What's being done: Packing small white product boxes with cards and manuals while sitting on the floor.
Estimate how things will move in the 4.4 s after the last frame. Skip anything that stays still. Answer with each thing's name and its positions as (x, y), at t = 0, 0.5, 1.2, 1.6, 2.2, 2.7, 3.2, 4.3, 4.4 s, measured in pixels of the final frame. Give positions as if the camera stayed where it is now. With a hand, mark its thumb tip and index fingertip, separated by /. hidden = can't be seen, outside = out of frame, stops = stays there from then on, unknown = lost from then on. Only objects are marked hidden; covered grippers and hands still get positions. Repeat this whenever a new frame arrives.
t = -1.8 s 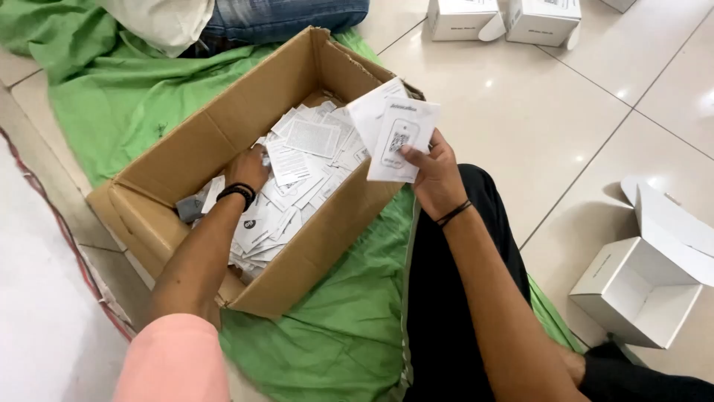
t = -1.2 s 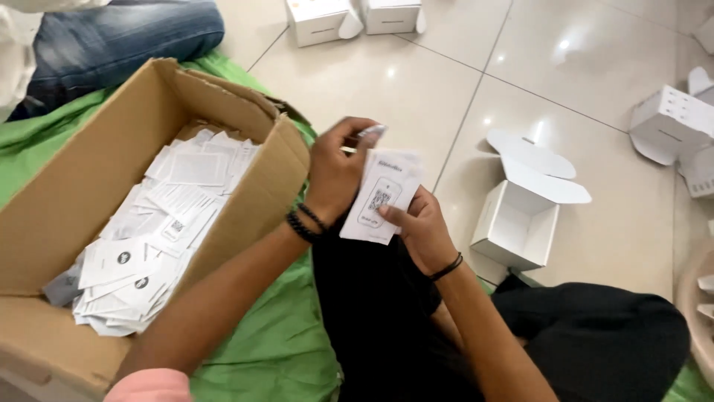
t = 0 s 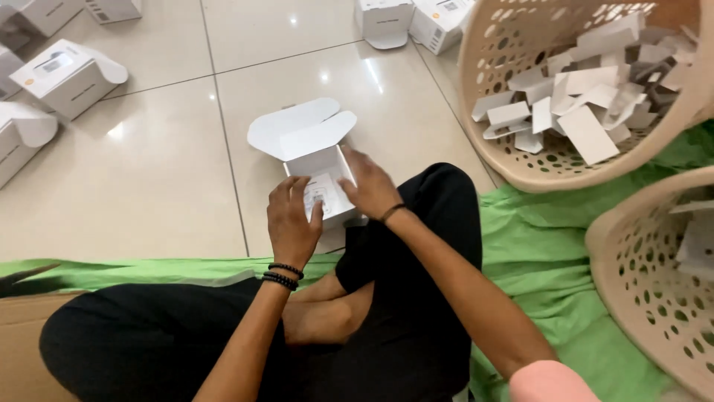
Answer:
folded white cardboard insert with slot: (501, 114) (514, 114) (340, 157) (335, 182) (336, 193) (336, 193) (336, 193) hidden hidden
white cardboard tray insert with hole: hidden hidden hidden hidden outside outside (568, 215) (263, 206) (266, 203)
left hand: (319, 202)/(306, 179) (427, 179)/(428, 158) (317, 154)/(310, 135) (317, 177)/(319, 165) (577, 249)/(587, 232) (556, 234)/(554, 220) (442, 195)/(466, 185) (302, 195)/(280, 157) (306, 199)/(284, 158)
right hand: (341, 180)/(344, 146) (502, 161)/(497, 144) (383, 151)/(374, 156) (414, 174)/(404, 171) (694, 260)/(695, 259) (698, 291)/(709, 283) (528, 209)/(544, 203) (348, 161)/(334, 135) (344, 161)/(328, 137)

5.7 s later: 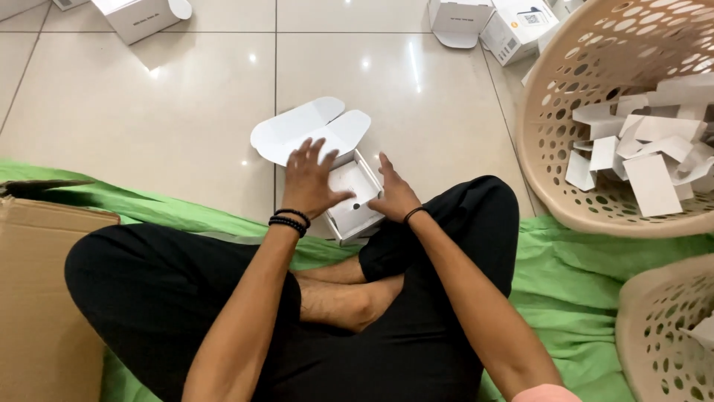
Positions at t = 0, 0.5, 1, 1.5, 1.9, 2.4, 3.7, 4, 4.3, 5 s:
white product box: (351, 197) (349, 189) (352, 176) (350, 190) (348, 188) (351, 160) (344, 151) (347, 155) (345, 172) (353, 147)
left hand: (352, 197)/(335, 151) (301, 134)/(274, 136) (276, 115)/(310, 114) (272, 148)/(310, 149) (321, 157)/(320, 139) (325, 168)/(321, 151) (304, 146)/(304, 133) (309, 146)/(311, 134) (300, 145)/(312, 151) (296, 157)/(288, 141)
right hand: (373, 202)/(386, 150) (383, 146)/(388, 149) (422, 102)/(384, 108) (422, 142)/(384, 142) (394, 152)/(392, 132) (375, 175)/(377, 150) (390, 161)/(384, 133) (399, 159)/(390, 132) (392, 155)/(384, 146) (358, 216)/(335, 205)

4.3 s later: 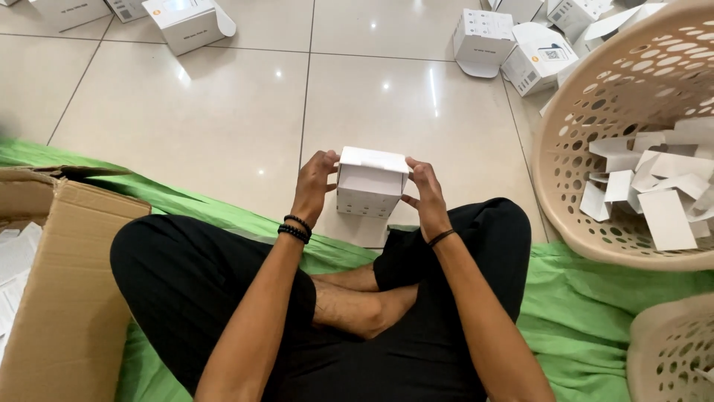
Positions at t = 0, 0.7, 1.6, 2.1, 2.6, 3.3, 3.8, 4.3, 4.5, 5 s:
white product box: (369, 182) (378, 159) hidden hidden hidden hidden hidden hidden hidden hidden
white product box: (483, 41) (483, 41) (483, 41) (475, 42) (405, 127) (406, 151) (389, 197) (379, 200) (382, 210) (382, 210)
left hand: (332, 154)/(340, 160) (324, 166)/(317, 151) (392, 162)/(384, 144) (418, 152)/(407, 134) (366, 137)/(345, 135) (356, 164)/(363, 163) (363, 184)/(365, 167) (357, 184)/(356, 167) (328, 164)/(324, 142) outside
right hand: (417, 168)/(408, 160) (377, 225)/(357, 212) (425, 129)/(424, 122) (445, 97)/(460, 81) (427, 165)/(430, 168) (428, 192)/(435, 158) (409, 201)/(414, 186) (396, 208)/(406, 174) (390, 195)/(402, 160) (117, 312)/(74, 282)

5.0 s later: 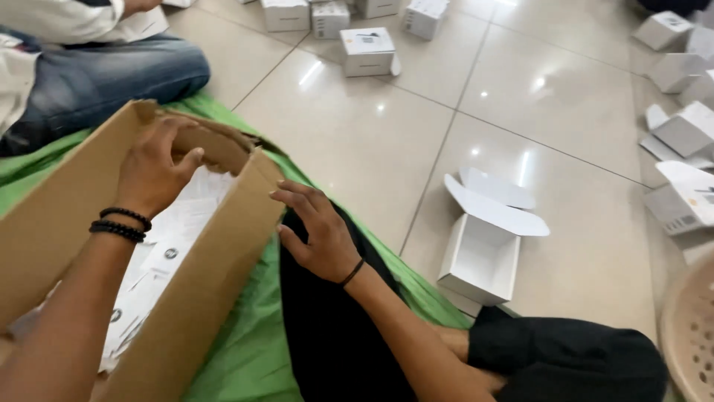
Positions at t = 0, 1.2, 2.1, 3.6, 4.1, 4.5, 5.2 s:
bunch of printed cards and manuals: hidden (214, 219) (241, 224) (251, 220) (257, 220) (307, 212) (478, 244)
left hand: (201, 153)/(193, 127) (202, 220)/(208, 208) (152, 206)/(154, 193) (109, 294)/(99, 282) (98, 258)/(108, 236) (128, 229)/(123, 227) (468, 233)/(470, 229)
right hand: (283, 230)/(276, 194) (232, 242)/(239, 209) (258, 228)/(251, 221) (263, 233)/(258, 222) (269, 232)/(263, 219) (318, 225)/(312, 209) (473, 247)/(474, 234)

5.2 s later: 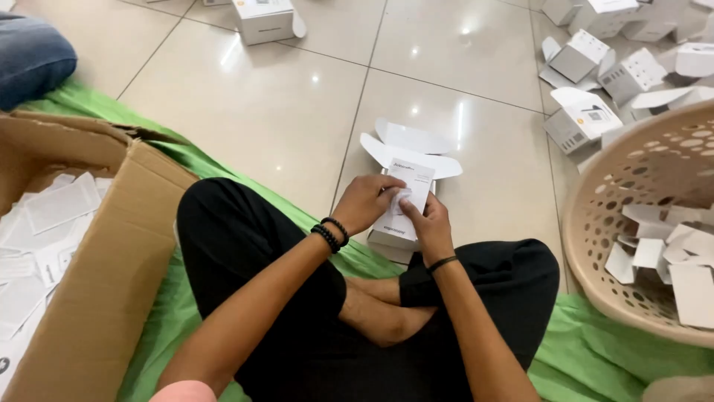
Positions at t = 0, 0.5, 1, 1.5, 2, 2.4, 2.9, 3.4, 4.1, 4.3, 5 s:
white product box: (399, 212) (410, 202) (409, 203) (409, 203) (409, 203) (409, 203) (403, 198) (431, 203) stops
folded white cardboard insert with slot: (692, 295) (692, 295) (692, 295) (704, 259) (588, 219) (430, 175) (402, 188) (426, 199) (426, 199) (426, 199) hidden
white cardboard tray insert with hole: hidden hidden outside outside outside outside outside outside outside outside (478, 185)
left hand: (394, 189)/(397, 185) (393, 189)/(393, 173) (587, 255)/(598, 240) (600, 258)/(607, 246) (557, 205)/(549, 164) (421, 192)/(406, 168) (380, 211)/(373, 178) (558, 269)/(571, 233) (664, 401)/(689, 379) (676, 377)/(705, 339) (429, 194)/(430, 151)
right hand: (402, 202)/(402, 189) (398, 201)/(409, 190) (632, 251)/(665, 246) (684, 252)/(700, 238) (621, 231)/(636, 191) (443, 177)/(455, 154) (410, 178)/(402, 166) (579, 268)/(591, 257) outside outside (482, 170)/(474, 160)

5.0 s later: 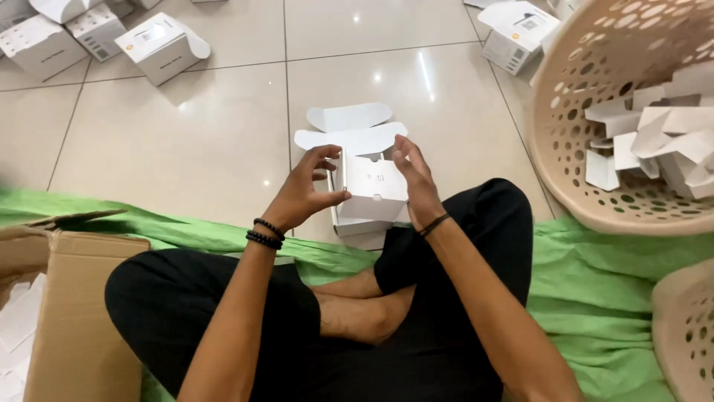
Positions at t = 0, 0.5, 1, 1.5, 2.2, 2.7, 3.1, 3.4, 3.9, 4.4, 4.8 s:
white product box: (366, 199) (350, 194) (344, 191) (342, 199) (341, 197) (343, 187) (340, 185) (336, 184) (337, 191) (336, 186) (334, 184)
white cardboard tray insert with hole: (374, 186) (337, 190) (331, 182) (325, 187) stops
left hand: (350, 197)/(339, 148) (330, 206)/(317, 163) (328, 203)/(310, 156) (298, 127)/(304, 133) (305, 121)/(312, 133) (293, 143)/(306, 139) (311, 162)/(308, 146) (306, 165)/(304, 146) (308, 178)/(294, 145) (303, 171)/(310, 154) (307, 171)/(305, 156)
right hand: (398, 151)/(394, 138) (358, 168)/(364, 149) (366, 217)/(359, 165) (399, 120)/(379, 129) (375, 122)/(363, 135) (407, 124)/(373, 132) (403, 144)/(376, 144) (396, 145)/(373, 146) (405, 149)/(385, 148) (404, 152)/(379, 151) (404, 152)/(379, 151)

